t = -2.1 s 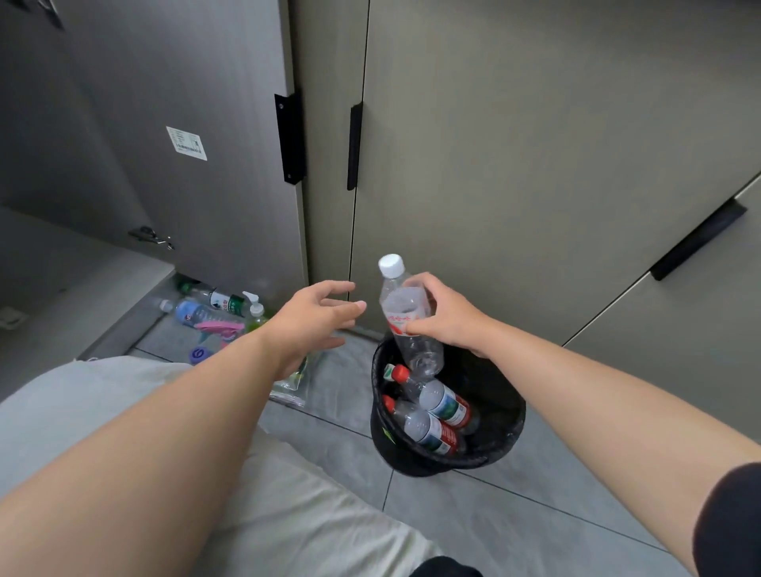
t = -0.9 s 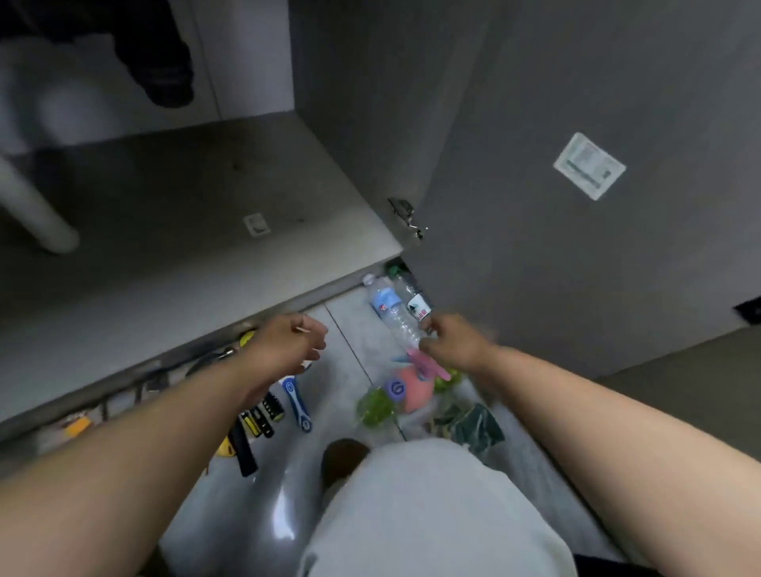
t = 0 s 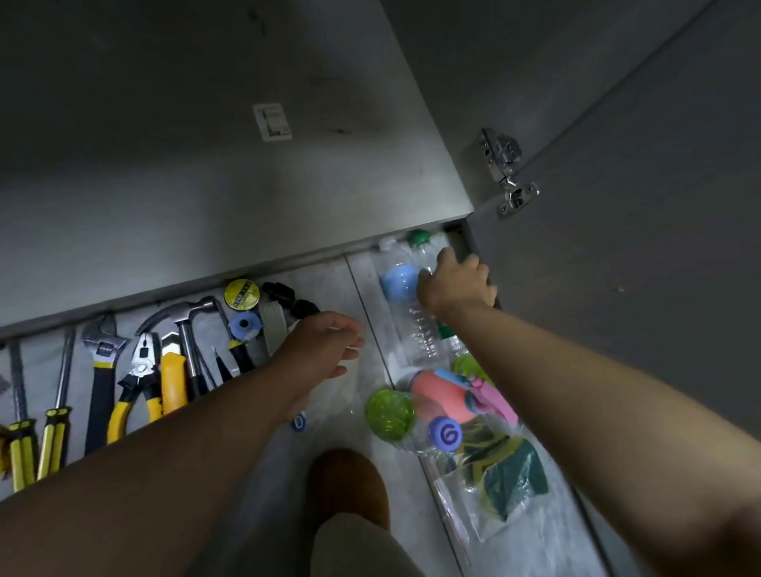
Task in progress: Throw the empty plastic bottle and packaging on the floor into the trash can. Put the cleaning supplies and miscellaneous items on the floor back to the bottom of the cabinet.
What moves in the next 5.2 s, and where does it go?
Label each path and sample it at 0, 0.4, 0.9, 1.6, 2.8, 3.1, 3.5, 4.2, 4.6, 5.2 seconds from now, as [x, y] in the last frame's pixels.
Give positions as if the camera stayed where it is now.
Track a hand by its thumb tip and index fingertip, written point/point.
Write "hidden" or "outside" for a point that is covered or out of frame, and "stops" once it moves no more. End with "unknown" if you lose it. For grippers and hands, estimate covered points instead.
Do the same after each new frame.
bottle with green cap and green label: [430, 268] [409, 309] [345, 337] [256, 371] hidden hidden hidden outside outside hidden
bottle with white cap and blue label: [408, 303] [408, 303] [392, 313] [363, 331] outside outside outside outside outside hidden
left hand: [351, 331]/[363, 331] [346, 333]/[350, 321] [361, 278]/[383, 310] [274, 309]/[305, 348] unknown
right hand: [427, 269]/[446, 256] [400, 312]/[421, 296] [354, 301]/[360, 322] [338, 292]/[350, 313] outside outside unknown

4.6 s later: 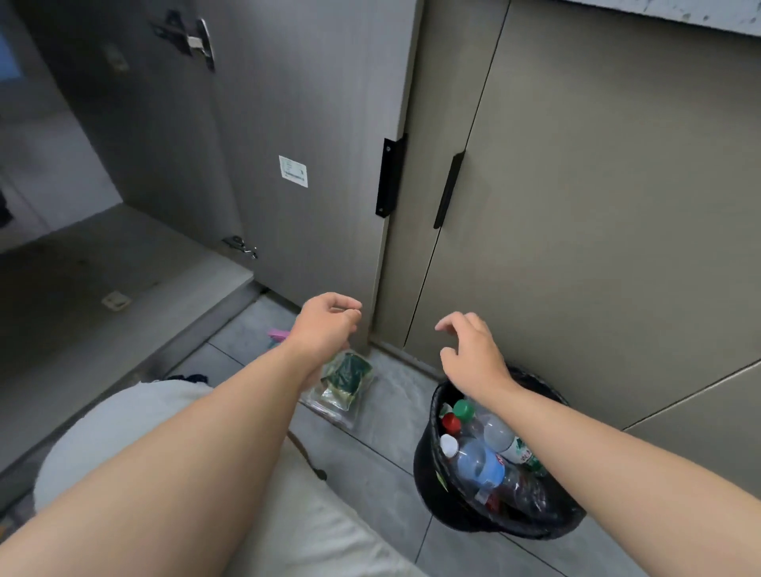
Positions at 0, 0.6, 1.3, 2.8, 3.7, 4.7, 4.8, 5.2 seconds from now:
pink spray bottle: [281, 337] [281, 337] [266, 340] [245, 292] stops
green soap pump bottle: [315, 337] [315, 337] [315, 337] [292, 331] [271, 308] stops
purple-capped bottle of green liquid: [264, 366] [264, 366] [269, 367] [271, 367] [261, 336] [296, 324] stops
plastic bag of scouring pads: [341, 383] [341, 383] [341, 383] [341, 383] [341, 383] [341, 380] [342, 379] [287, 372]
left hand: [350, 311]/[357, 307] [194, 347]/[195, 340] [271, 365]/[276, 354] [277, 367]/[272, 352] [266, 330]/[255, 318] [315, 391]/[306, 375] [319, 392]/[311, 376] [295, 375]/[294, 370]
right hand: [450, 350]/[435, 330] [322, 351]/[320, 335] [271, 327]/[267, 325] [302, 307]/[294, 310] [256, 359]/[265, 341] [349, 376]/[371, 396] [340, 380]/[349, 399] [286, 372]/[284, 371]

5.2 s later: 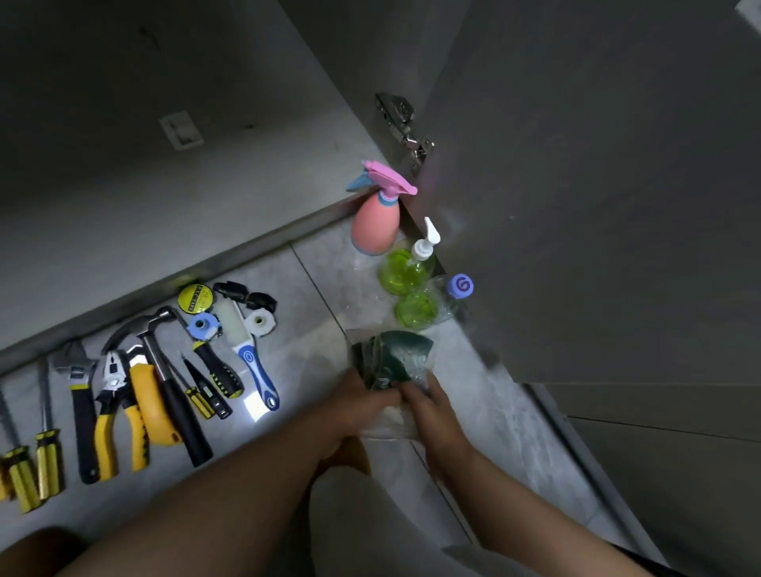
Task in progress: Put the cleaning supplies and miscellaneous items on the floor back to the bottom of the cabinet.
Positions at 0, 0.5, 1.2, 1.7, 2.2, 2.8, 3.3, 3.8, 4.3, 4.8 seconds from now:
plastic bag of scouring pads: [391, 366] [346, 265] [358, 249] stops
black plastic connector: [246, 296] [246, 296] [246, 296] [246, 296] [252, 291] [324, 342] [387, 326] stops
tape roll with yellow label: [195, 299] [195, 299] [195, 299] [195, 299] [194, 292] [208, 294] [310, 339] [404, 368] [438, 357] [432, 356]
left hand: [406, 392]/[403, 372] [356, 290]/[350, 287] [305, 303]/[305, 299] [182, 371]/[195, 320] [206, 311]/[209, 285] [200, 330]/[221, 291] [310, 343]/[320, 324] [337, 371]/[343, 350] [260, 373]/[272, 364] [201, 360]/[211, 313]
right hand: [397, 384]/[389, 369] [371, 290]/[368, 279] [347, 304]/[345, 310] [257, 321]/[260, 289] [264, 297]/[272, 292] [327, 359]/[333, 362] [383, 351]/[403, 340] [403, 378]/[408, 374] [430, 375]/[445, 367] [269, 356]/[259, 310]

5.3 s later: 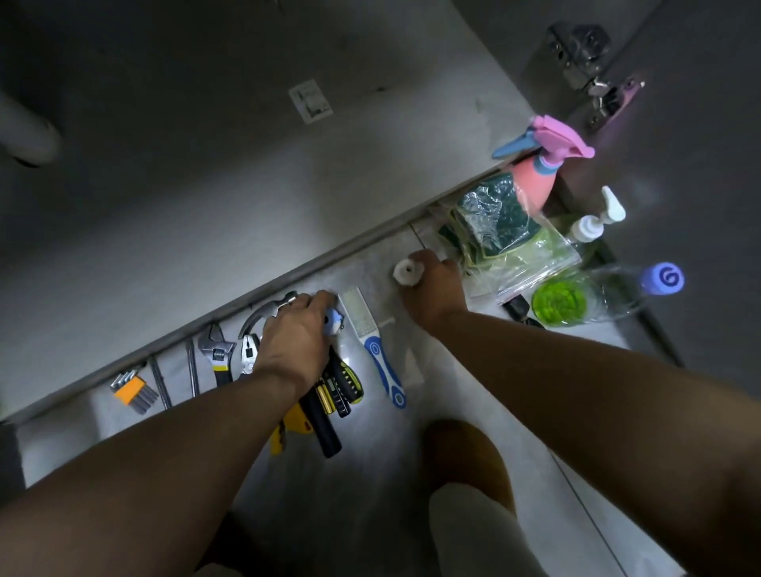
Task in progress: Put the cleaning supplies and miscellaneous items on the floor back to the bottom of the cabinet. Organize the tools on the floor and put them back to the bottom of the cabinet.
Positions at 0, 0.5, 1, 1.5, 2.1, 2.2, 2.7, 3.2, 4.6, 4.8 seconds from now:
white round fitting: [408, 271] [401, 254] stops
blue round fitting: [332, 320] [345, 328] [336, 325] [366, 327] [407, 321] [417, 299] [411, 288] stops
blue and white brush: [372, 345] [372, 345] [376, 338] [465, 305] [437, 315] stops
claw hammer: [312, 404] [312, 404] [312, 404] [312, 404] [312, 404] [312, 404] [312, 404] [312, 404] [254, 420] [254, 424]
yellow tape measure: [140, 448] [140, 448] [140, 448] [140, 448] [140, 448] [140, 448] [140, 448] [147, 431] [253, 404] [245, 417]
yellow striped screwdriver: [159, 383] [159, 383] [159, 383] [159, 383] [159, 383] [159, 383] [159, 383] [148, 430] [155, 420] [155, 420]
left hand: [324, 333]/[333, 301] [354, 349]/[351, 313] [345, 330]/[339, 318] [377, 331]/[369, 320] [394, 337]/[387, 331] [358, 344]/[365, 338] [148, 398]/[162, 373] [198, 445]/[166, 408] [266, 408]/[255, 370] [175, 405]/[162, 379]
right hand: [407, 281]/[410, 257] [386, 348]/[385, 324] [381, 368]/[394, 346] [474, 338]/[486, 332] [394, 334]/[404, 307] [413, 312]/[421, 286] [364, 369]/[365, 346] [304, 400]/[312, 387] [288, 424]/[296, 427] [292, 429]/[297, 432]

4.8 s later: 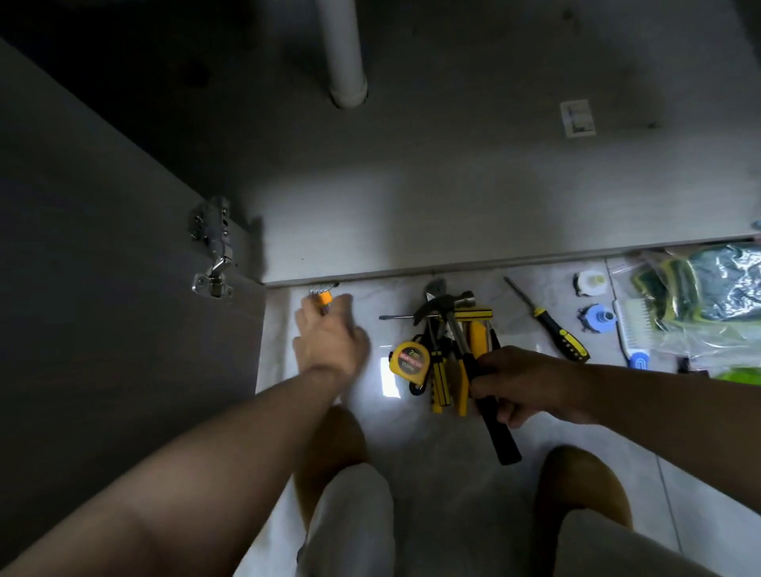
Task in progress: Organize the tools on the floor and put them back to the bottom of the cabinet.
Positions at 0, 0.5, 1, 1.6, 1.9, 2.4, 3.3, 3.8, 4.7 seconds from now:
claw hammer: [471, 369] [475, 370] [355, 349] [334, 352] stops
adjustable wrench: [433, 312] [433, 312] [433, 312] [433, 312] [433, 312] [433, 312] [433, 312] [433, 312] [466, 354]
yellow and black pliers: [453, 371] [453, 371] [453, 371] [453, 371] [453, 371] [453, 371] [487, 370] stops
yellow tape measure: [410, 362] [410, 362] [410, 362] [410, 362] [410, 362] [410, 362] [414, 366] [410, 387] [427, 404]
hex key set in orange holder: [325, 296] [407, 333] stops
yellow striped screwdriver: [439, 369] [439, 369] [439, 369] [439, 369] [439, 369] [439, 369] [439, 369] [446, 345] [428, 391]
yellow utility knife: [478, 338] [478, 338] [478, 338] [482, 353] [482, 359] [503, 349] [528, 400] [503, 383] [503, 383]
left hand: [360, 328]/[355, 303] [397, 341]/[408, 316] [370, 336]/[380, 355] [349, 372]/[352, 342] [349, 386]/[340, 354] [347, 394]/[337, 363] [433, 391]/[434, 360] [413, 396]/[415, 357] [417, 400]/[421, 366]
right hand: [468, 389]/[467, 393] [471, 393]/[467, 395] [380, 388]/[372, 385] [478, 374]/[476, 380] [472, 388]/[473, 368] [457, 356]/[476, 343] [518, 370]/[520, 367] [445, 371]/[444, 349] [445, 363]/[470, 368]

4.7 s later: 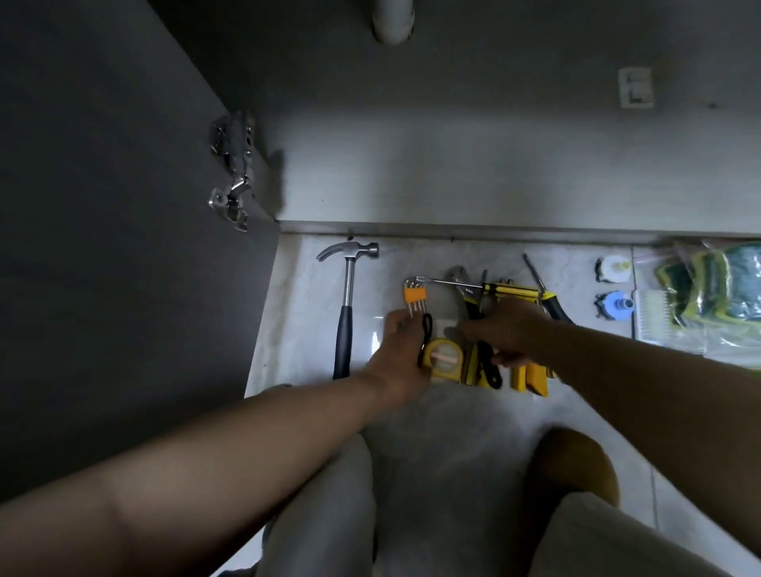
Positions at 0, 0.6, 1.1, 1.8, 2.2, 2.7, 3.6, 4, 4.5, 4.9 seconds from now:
adjustable wrench: [477, 324] [439, 347] [370, 319] [357, 316] [368, 294] stops
yellow and black pliers: [511, 331] [511, 331] [511, 331] [511, 331] [511, 331] [518, 334] [526, 377] [417, 331] [411, 325] [413, 316]
yellow tape measure: [444, 358] [505, 381] stops
hex key set in orange holder: [415, 295] [415, 295] [415, 295] [415, 295] [415, 295] [419, 292] [486, 304] stops
yellow striped screwdriver: [490, 289] [490, 289] [490, 289] [490, 289] [490, 289] [490, 289] [490, 289] [490, 289] [490, 289] [547, 281]
left hand: [421, 363]/[429, 330] [361, 323]/[352, 310] [344, 335]/[330, 325] [348, 326]/[332, 313] [362, 339]/[375, 313] [409, 331]/[429, 273] [474, 330]/[478, 325] [418, 324]/[418, 329] [401, 342]/[392, 316] [415, 368]/[419, 312]
right hand: [455, 330]/[479, 338] [437, 367]/[447, 373] [374, 342]/[380, 348] [379, 347]/[367, 343] [527, 355]/[512, 352] [487, 330]/[517, 322] [476, 342]/[487, 362] [446, 377]/[433, 340] [471, 390]/[455, 330] [527, 334]/[504, 288]

